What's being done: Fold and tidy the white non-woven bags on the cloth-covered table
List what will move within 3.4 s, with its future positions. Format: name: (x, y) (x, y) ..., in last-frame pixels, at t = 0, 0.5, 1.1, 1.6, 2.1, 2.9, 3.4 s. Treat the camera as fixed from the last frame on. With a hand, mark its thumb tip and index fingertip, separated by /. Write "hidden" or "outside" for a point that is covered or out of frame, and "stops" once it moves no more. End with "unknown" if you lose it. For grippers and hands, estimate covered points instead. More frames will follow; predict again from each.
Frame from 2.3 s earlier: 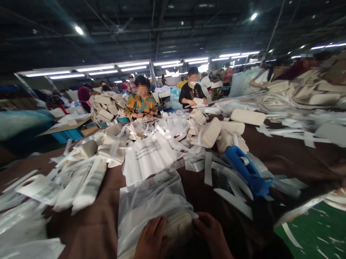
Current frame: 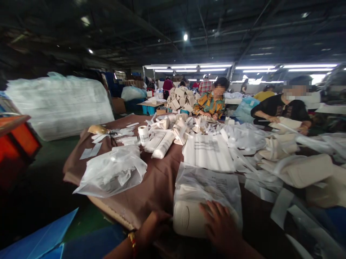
beige handbag: (199, 214) (204, 212) (208, 216) (209, 213) (199, 201) (188, 189) (195, 186)
translucent printed plastic bag: (209, 193) (210, 191) (211, 194) (206, 198) (195, 193) (189, 184) (197, 184)
left hand: (170, 220)/(173, 222) (177, 205)/(177, 214) (172, 206)/(175, 209) (175, 215)/(176, 213) (202, 230)/(209, 228) (199, 198)/(207, 192) (199, 191)/(204, 188)
right hand: (210, 221)/(200, 206) (188, 219)/(188, 201) (180, 217)/(186, 198) (189, 210)/(187, 202) (197, 201)/(196, 203) unknown

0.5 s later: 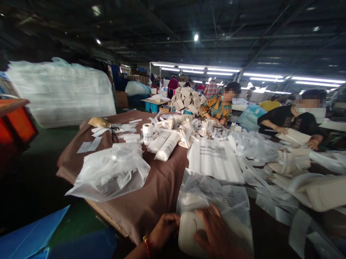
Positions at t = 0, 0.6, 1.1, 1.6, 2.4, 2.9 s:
beige handbag: (208, 229) (212, 234) (212, 230) (203, 215) (190, 199) (198, 196)
translucent printed plastic bag: (215, 205) (216, 208) (210, 212) (198, 205) (191, 193) (201, 194)
left hand: (184, 222)/(181, 232) (175, 220)/(179, 224) (179, 232)/(180, 229) (212, 258)/(220, 256) (205, 213)/(214, 207) (206, 205)/(211, 202)
right hand: (194, 239)/(195, 218) (184, 235)/(191, 212) (194, 227)/(194, 218) (206, 218)/(204, 221) unknown

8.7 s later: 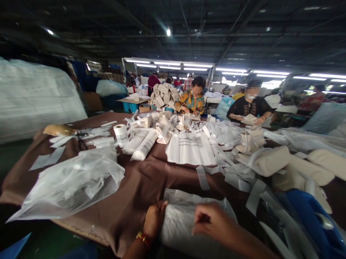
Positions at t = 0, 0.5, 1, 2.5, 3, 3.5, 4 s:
left hand: (166, 202)/(165, 213) (165, 203)/(165, 210) (149, 207)/(158, 208) unknown
right hand: (196, 227)/(202, 231) (218, 203)/(220, 201) (251, 210)/(231, 214) unknown

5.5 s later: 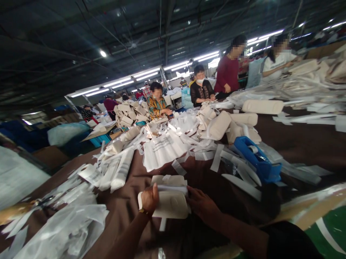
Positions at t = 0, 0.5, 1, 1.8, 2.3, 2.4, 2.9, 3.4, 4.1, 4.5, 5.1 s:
beige handbag with wrapped strap: (167, 198) (177, 224) (181, 207) (183, 196) (172, 205) (173, 203) (170, 207) (171, 216) (170, 210) (153, 209) (152, 208)
left hand: (155, 186)/(158, 192) (183, 191)/(180, 194) (190, 178)/(185, 184) (182, 164)/(182, 171) (193, 190)/(192, 187) (188, 195)/(186, 187) (160, 224)/(166, 223) (159, 230)/(169, 243) (168, 254)/(169, 233) (151, 237)/(153, 209) (162, 223)/(155, 204)
right hand: (195, 208)/(183, 198) (203, 223)/(200, 224) (201, 213)/(201, 219) (196, 188)/(197, 195) (187, 185)/(184, 181) (181, 188)/(178, 186) (181, 194)/(188, 199) (178, 195)/(185, 197) (170, 250)/(168, 225) (159, 203)/(167, 194) (162, 206)/(168, 195)

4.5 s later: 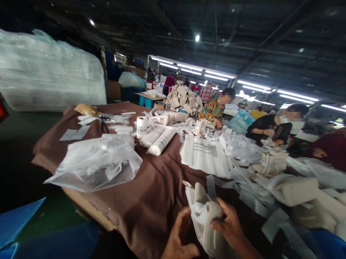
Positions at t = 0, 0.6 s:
left hand: (191, 246)/(188, 208) (211, 247)/(195, 209)
right hand: (211, 218)/(212, 210) (214, 225)/(213, 212)

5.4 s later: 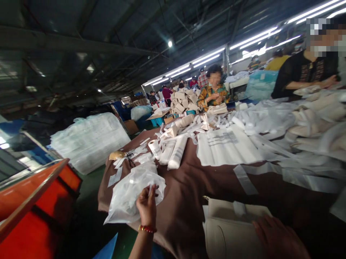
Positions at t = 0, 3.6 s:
translucent printed plastic bag: (227, 146) (234, 185)
left hand: (156, 186)/(154, 194) (192, 183)/(198, 175)
right hand: (258, 229)/(258, 227) (244, 209)/(243, 203)

